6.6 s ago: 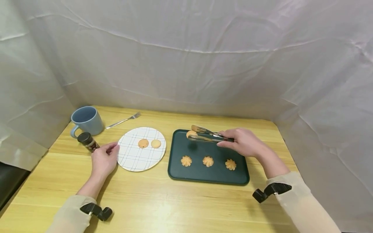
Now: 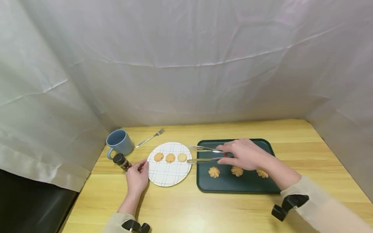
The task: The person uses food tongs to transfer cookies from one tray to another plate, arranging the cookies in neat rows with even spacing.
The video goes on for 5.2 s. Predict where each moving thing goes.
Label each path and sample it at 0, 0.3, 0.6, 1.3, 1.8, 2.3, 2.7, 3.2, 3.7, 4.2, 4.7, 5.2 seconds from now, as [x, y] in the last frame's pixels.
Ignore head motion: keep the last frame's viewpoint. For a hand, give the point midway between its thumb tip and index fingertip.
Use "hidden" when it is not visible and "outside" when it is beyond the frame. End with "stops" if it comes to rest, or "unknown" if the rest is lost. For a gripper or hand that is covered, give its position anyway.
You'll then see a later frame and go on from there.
metal food tongs: hidden [223, 159] [231, 164] [233, 170] [233, 170] [232, 170] [231, 167] [226, 163] [215, 161] [202, 162] [197, 165] [194, 166]
flower-shaped cookie: [214, 172] [214, 172] [214, 172] [214, 172] [214, 171] [214, 171] [213, 168] [207, 164] [197, 163] [185, 165] [180, 167] [178, 169]

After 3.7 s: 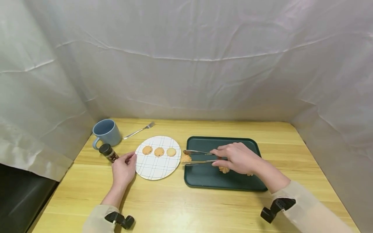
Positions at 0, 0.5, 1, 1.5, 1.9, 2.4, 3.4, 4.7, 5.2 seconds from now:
metal food tongs: [205, 157] [192, 158] [186, 160] [183, 161] [183, 161] [183, 161] [209, 157] [244, 167] [244, 169]
flower-shaped cookie: [186, 159] [174, 160] [168, 162] [166, 164] stops
right hand: [213, 159] [200, 159] [193, 161] [190, 163] [190, 162] [191, 161] [217, 159] [250, 171] [251, 173]

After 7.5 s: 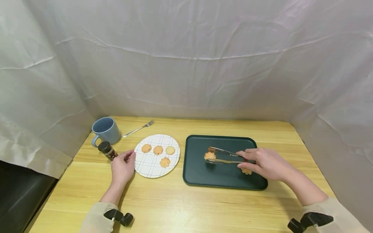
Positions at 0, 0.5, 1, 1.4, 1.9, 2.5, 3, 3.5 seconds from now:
metal food tongs: [230, 157] [216, 153] [199, 152] [185, 153] [172, 156] [167, 158] stops
flower-shaped cookie: [210, 156] [197, 153] [180, 152] [167, 155] [155, 159] [152, 161] stops
right hand: [238, 161] [225, 156] [208, 154] [194, 154] [181, 157] [175, 159] stops

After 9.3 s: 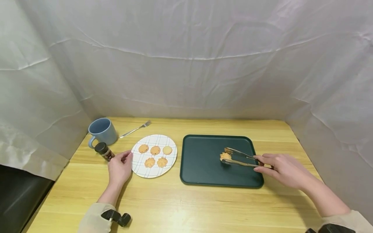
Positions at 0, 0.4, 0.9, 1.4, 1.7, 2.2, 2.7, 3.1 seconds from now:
metal food tongs: [247, 161] [233, 155] [214, 153] [196, 152] [185, 151] [170, 153] [160, 153] [155, 154]
flower-shaped cookie: [226, 157] [211, 153] [192, 153] [176, 153] [166, 153] [153, 155] [144, 156] [140, 156]
right hand: [255, 164] [241, 158] [223, 155] [204, 153] [193, 153] [180, 154] [170, 155] [165, 155]

